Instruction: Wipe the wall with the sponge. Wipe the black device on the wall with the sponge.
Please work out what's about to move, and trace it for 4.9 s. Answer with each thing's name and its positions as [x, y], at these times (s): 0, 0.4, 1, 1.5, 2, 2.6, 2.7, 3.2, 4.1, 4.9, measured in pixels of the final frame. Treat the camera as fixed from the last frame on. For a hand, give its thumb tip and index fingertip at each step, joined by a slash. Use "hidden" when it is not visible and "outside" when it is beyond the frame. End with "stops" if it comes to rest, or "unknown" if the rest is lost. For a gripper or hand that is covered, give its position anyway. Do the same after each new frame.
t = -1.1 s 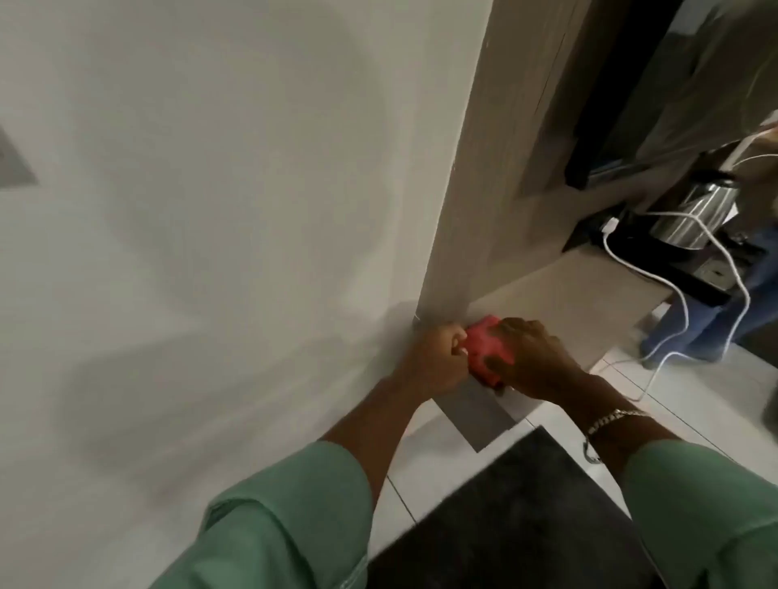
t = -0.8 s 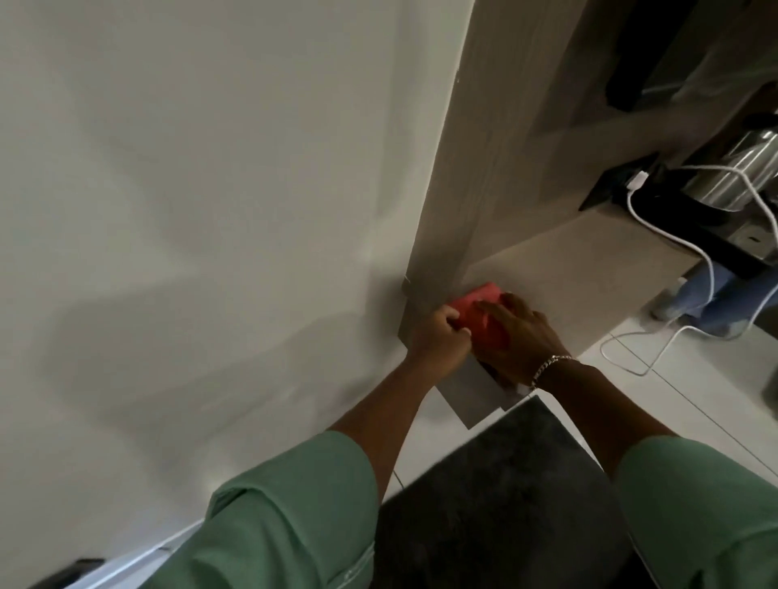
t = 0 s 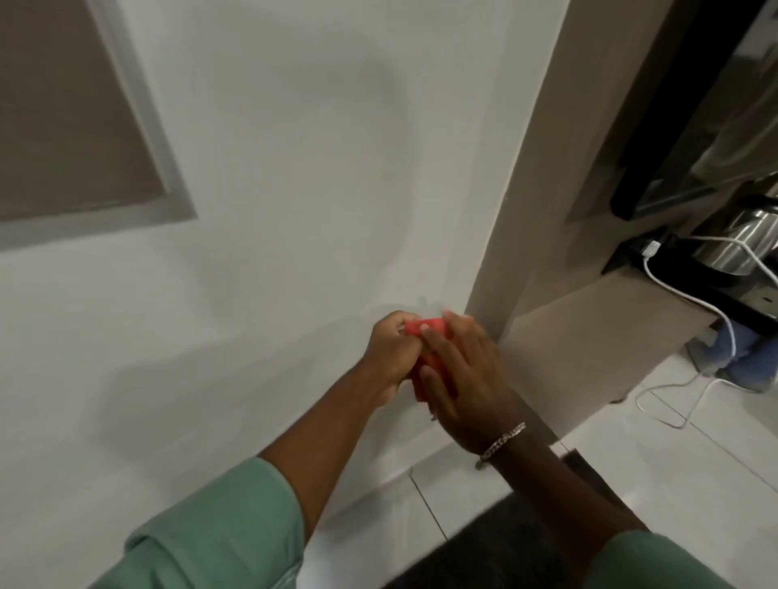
red folded cleaning cloth: [427, 352] [216, 278] hidden outside hidden outside outside outside outside hidden
left hand: [419, 336]/[430, 324] [134, 235]/[191, 182] unknown
right hand: [416, 362]/[419, 324] [169, 323]/[141, 206] unknown

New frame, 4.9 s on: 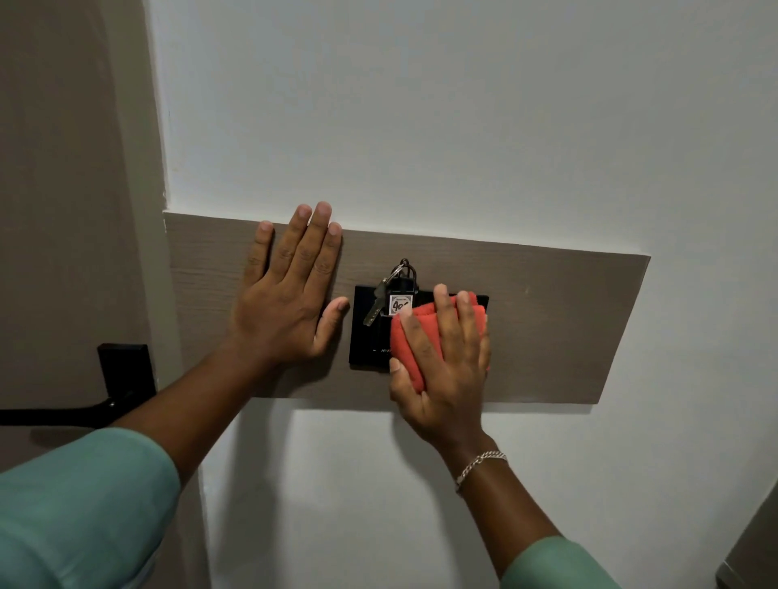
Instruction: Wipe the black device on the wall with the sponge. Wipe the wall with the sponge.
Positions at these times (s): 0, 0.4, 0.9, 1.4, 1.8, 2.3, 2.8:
red folded cleaning cloth: [434, 336] [422, 342] [439, 337] [505, 360] [687, 437] outside outside
left hand: [341, 288]/[329, 218] [342, 289]/[328, 218] [420, 315]/[408, 282] [480, 343]/[460, 338] [657, 412]/[659, 396] outside outside
right hand: [396, 354]/[408, 303] [381, 366]/[383, 319] [414, 348]/[462, 281] [472, 373]/[553, 296] [684, 439]/[691, 407] outside outside

